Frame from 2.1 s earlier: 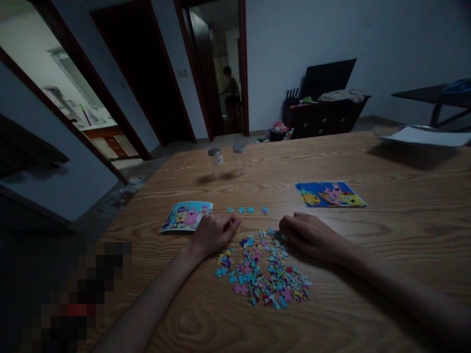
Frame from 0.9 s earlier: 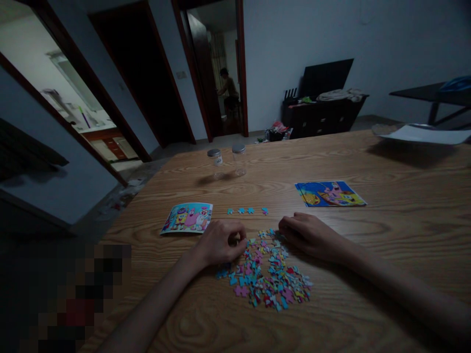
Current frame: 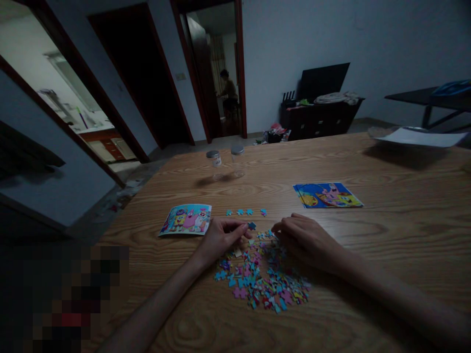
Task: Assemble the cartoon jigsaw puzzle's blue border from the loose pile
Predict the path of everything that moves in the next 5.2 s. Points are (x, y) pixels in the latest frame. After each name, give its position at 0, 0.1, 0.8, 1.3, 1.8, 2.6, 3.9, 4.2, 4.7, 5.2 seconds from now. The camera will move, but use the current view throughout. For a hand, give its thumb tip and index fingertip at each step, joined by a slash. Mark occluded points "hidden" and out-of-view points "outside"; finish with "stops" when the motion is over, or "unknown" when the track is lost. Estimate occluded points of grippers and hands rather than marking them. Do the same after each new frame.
blue jigsaw piece: (252, 227) (255, 228) (255, 232) (257, 211) (260, 208) (261, 208) (258, 209) stops
left hand: (250, 225)/(251, 233) (253, 228)/(254, 236) (251, 232)/(253, 236) (255, 210)/(254, 211) (257, 204)/(254, 206) (260, 210)/(259, 210) (248, 216)/(251, 212) (246, 213)/(248, 212) (244, 213)/(249, 212) (239, 248)/(240, 247)
right hand: (279, 235)/(275, 236) (274, 241)/(264, 235) (277, 249)/(256, 237) (275, 230)/(260, 217) (274, 228)/(260, 214) (273, 228)/(260, 214) (273, 230)/(259, 216) (277, 224)/(262, 213) (281, 234)/(271, 234) (281, 239)/(271, 242)

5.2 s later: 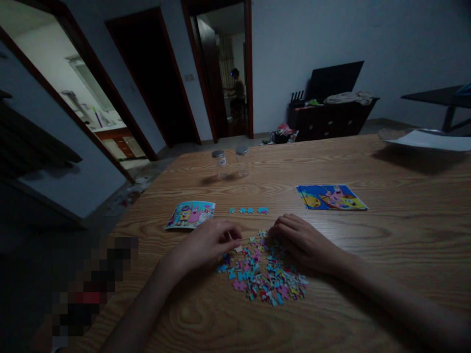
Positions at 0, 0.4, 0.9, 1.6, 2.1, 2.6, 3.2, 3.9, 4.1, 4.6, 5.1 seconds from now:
left hand: (240, 243)/(241, 243) (240, 243)/(239, 246) (241, 252)/(241, 253) (253, 288)/(252, 277) (223, 254)/(222, 252) (225, 245)/(227, 241) (258, 289)/(262, 284) (213, 259)/(212, 248) (206, 257)/(206, 250) (221, 261)/(227, 254) (225, 259)/(225, 260)
right hand: (281, 237)/(271, 240) (281, 237)/(270, 240) (278, 239)/(270, 240) (278, 240)/(269, 242) (278, 238)/(270, 241) (283, 254)/(283, 258) (284, 235)/(296, 244) (291, 244)/(289, 245) (286, 255)/(289, 255) (285, 280)/(283, 274) (286, 276)/(284, 270)

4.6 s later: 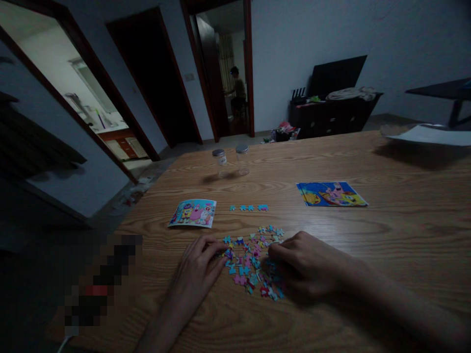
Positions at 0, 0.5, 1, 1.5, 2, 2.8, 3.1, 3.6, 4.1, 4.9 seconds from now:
blue jigsaw piece: hidden hidden hidden hidden hidden (276, 242) (253, 207) stops
left hand: (222, 257)/(228, 250) (226, 255)/(226, 256) (230, 246)/(228, 249) (267, 267)/(270, 265) (278, 274)/(282, 272) (275, 245)/(283, 245) (249, 206)/(253, 205) (251, 203)/(253, 203) (252, 205)/(255, 201) (249, 205)/(252, 204)
right hand: (285, 274)/(282, 269) (285, 271)/(283, 265) (284, 269)/(282, 264) (293, 249)/(293, 248) (298, 280)/(294, 265) (290, 226)/(304, 234) (283, 215)/(285, 226) (271, 223)/(258, 214) (271, 225)/(259, 213) (276, 217)/(266, 212)

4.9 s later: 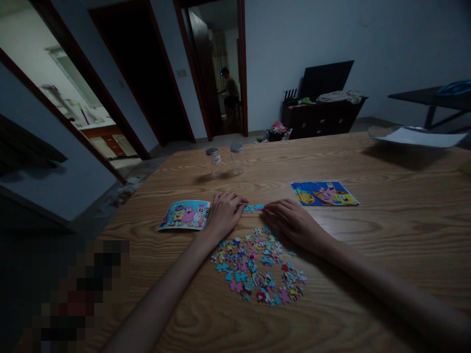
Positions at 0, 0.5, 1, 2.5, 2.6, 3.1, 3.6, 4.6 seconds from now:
left hand: (244, 206)/(247, 205) (247, 211)/(248, 209) (248, 211)/(248, 207) (251, 217)/(252, 213) (251, 217)/(252, 214) (247, 217)/(250, 212) (234, 212)/(235, 206) (225, 211)/(229, 207)
right hand: (272, 218)/(262, 213) (260, 209)/(259, 207) (259, 209)/(259, 207) (259, 217)/(252, 216) (259, 217)/(253, 217) (261, 219)/(250, 215) (262, 220)/(251, 214) (267, 211)/(257, 212)

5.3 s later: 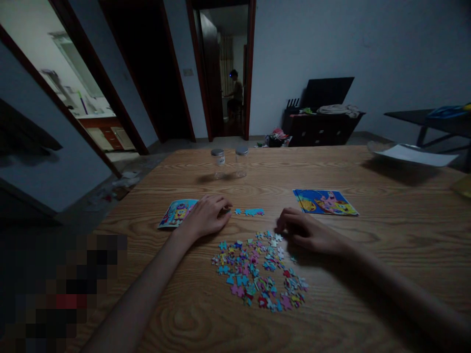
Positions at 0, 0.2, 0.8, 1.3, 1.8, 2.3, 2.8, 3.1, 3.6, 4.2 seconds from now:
left hand: (228, 214)/(230, 210) (229, 208)/(229, 208) (232, 209)/(228, 214) (233, 207)/(227, 217) (246, 217)/(237, 228) (247, 220)/(237, 233) (226, 228)/(220, 245) (222, 268)/(227, 272) (197, 250)/(204, 246) (214, 249)/(225, 240)
right hand: (288, 235)/(281, 234) (293, 244)/(287, 242) (298, 257)/(295, 257) (287, 254)/(283, 252) (286, 259)/(283, 253) (282, 260)/(281, 253) (282, 247)/(289, 252) (283, 241)/(291, 245) (298, 220)/(306, 230) (271, 236)/(274, 246)

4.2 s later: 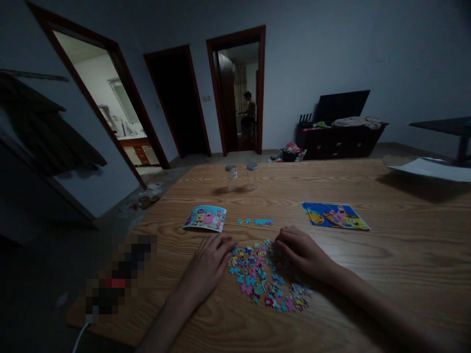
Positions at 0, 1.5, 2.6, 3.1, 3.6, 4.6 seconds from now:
left hand: (227, 251)/(237, 244) (241, 286)/(243, 278) (246, 221)/(253, 218) (243, 222)/(249, 218) (245, 224)/(253, 220) (251, 225)/(258, 222)
right hand: (277, 242)/(281, 253) outside (261, 225)/(255, 222) (255, 224)/(250, 221) (259, 224)/(254, 222) (267, 221)/(259, 218)

